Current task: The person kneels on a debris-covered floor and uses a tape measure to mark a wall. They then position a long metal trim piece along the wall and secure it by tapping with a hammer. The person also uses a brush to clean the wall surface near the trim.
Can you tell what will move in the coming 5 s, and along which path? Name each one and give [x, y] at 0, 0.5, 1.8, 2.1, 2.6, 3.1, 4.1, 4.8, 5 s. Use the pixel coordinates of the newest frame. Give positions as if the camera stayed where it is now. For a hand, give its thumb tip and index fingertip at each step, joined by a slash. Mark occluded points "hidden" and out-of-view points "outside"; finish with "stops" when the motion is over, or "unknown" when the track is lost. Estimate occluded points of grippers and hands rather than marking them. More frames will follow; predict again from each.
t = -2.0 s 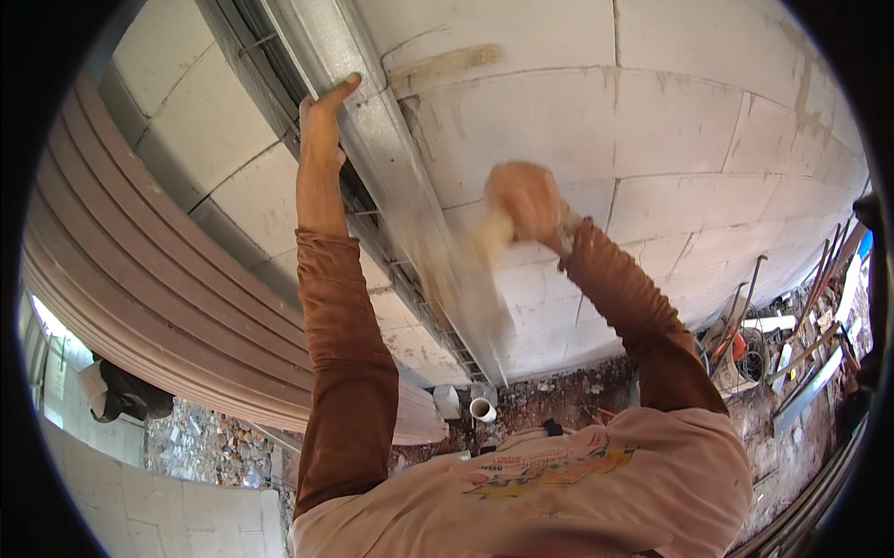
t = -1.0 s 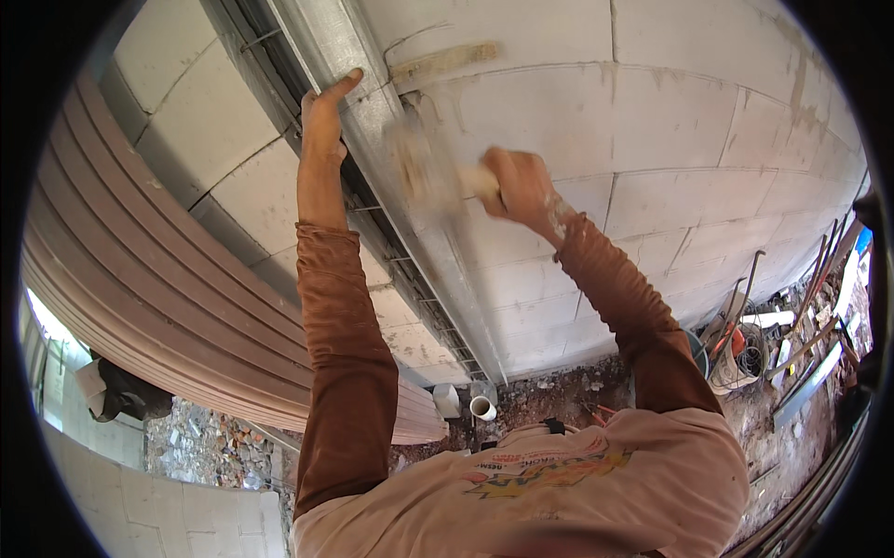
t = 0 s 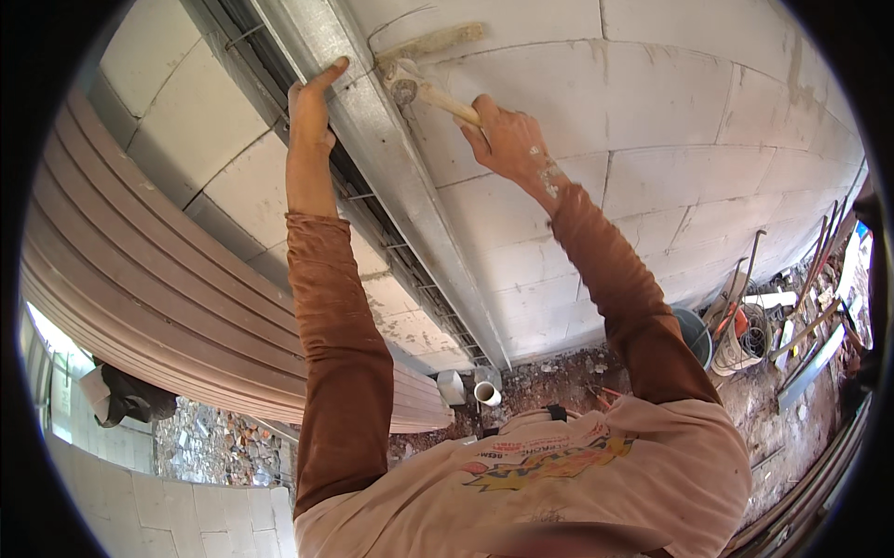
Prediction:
wooden-handled hammer: [433, 95] [450, 120] [511, 176] [442, 105] [557, 187] [612, 320] [600, 380] [546, 407] [531, 414]
left hand: [344, 63]/[320, 78] [345, 61]/[316, 74] [325, 67]/[320, 83] stops
right hand: [462, 129]/[481, 123] [454, 125]/[473, 118] [514, 206]/[527, 206] [457, 125]/[474, 120] [546, 214]/[556, 217] [611, 342]/[619, 352] [605, 394]/[613, 398] [577, 389]/[580, 386] [556, 388]/[559, 384]

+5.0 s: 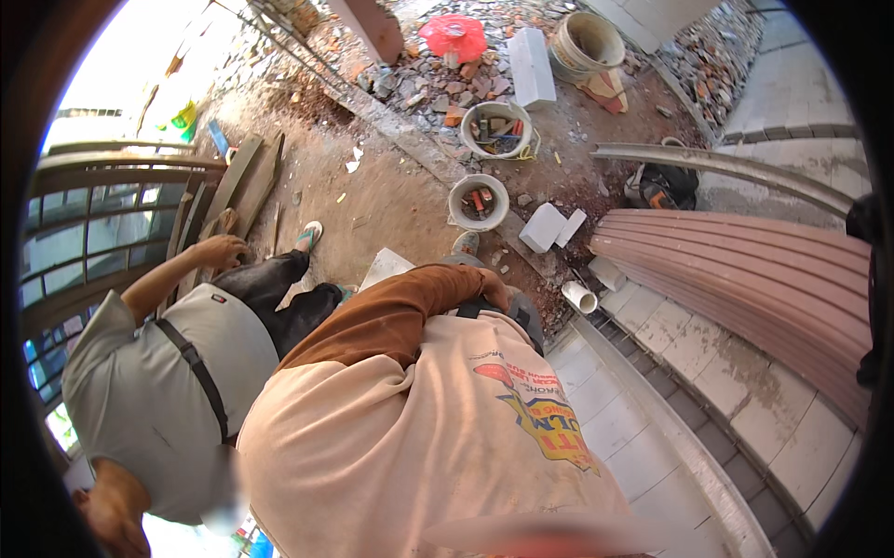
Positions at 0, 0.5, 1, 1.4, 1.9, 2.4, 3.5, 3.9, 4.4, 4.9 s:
wooden-handled hammer: [553, 331] [574, 297] [543, 239] [479, 198] hidden hidden [352, 165] [332, 175] [342, 168] [368, 171]
left hand: [504, 318]/[502, 314] [503, 313]/[501, 309] [459, 288]/[458, 286] [389, 263]/[389, 266] [353, 233]/[359, 235] [317, 178]/[322, 178] [242, 133]/[251, 134] [240, 130]/[242, 136] [233, 151]/[239, 147] [237, 156]/[237, 156]
right hand: [538, 356]/[536, 360] [567, 307]/[571, 317] [537, 251]/[545, 260] [472, 209]/[480, 217] [449, 211]/[468, 212] [416, 170]/[435, 174] [326, 172]/[331, 178] [319, 168]/[316, 174] [339, 162]/[331, 164] [348, 200]/[348, 211]

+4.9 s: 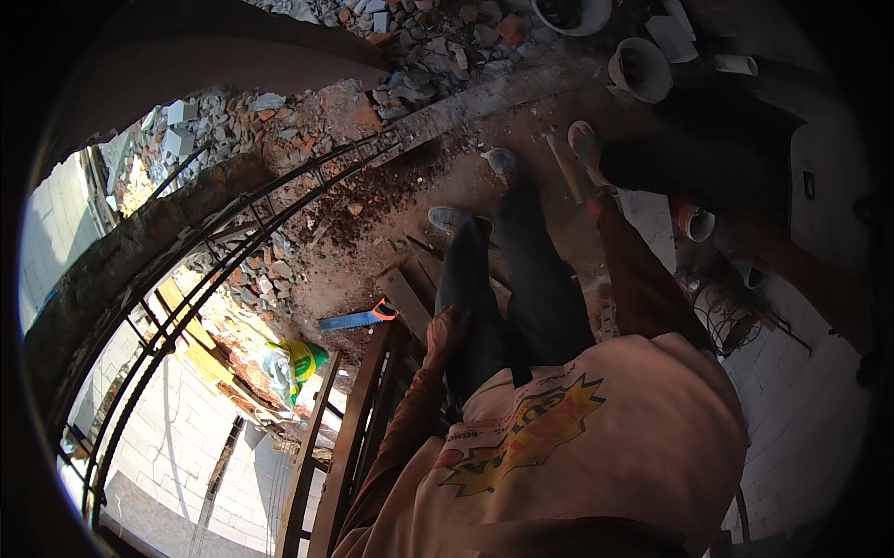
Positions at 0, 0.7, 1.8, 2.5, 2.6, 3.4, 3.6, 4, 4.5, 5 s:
left hand: [468, 312]/[461, 312] [455, 190]/[448, 188] [457, 206]/[445, 189] [461, 215]/[450, 196] [459, 215]/[448, 197] [455, 214]/[446, 193] [452, 211]/[443, 191] [443, 208]/[434, 190] [444, 200]/[433, 186] [452, 127]/[449, 125]
right hand: [574, 193]/[583, 199] [425, 107]/[416, 80] [417, 86]/[408, 58] [412, 136]/[404, 121] [411, 138]/[403, 125] [451, 120]/[446, 109] [522, 77]/[526, 67] [635, 51]/[648, 53] [660, 45]/[673, 54] [582, 71]/[588, 68]

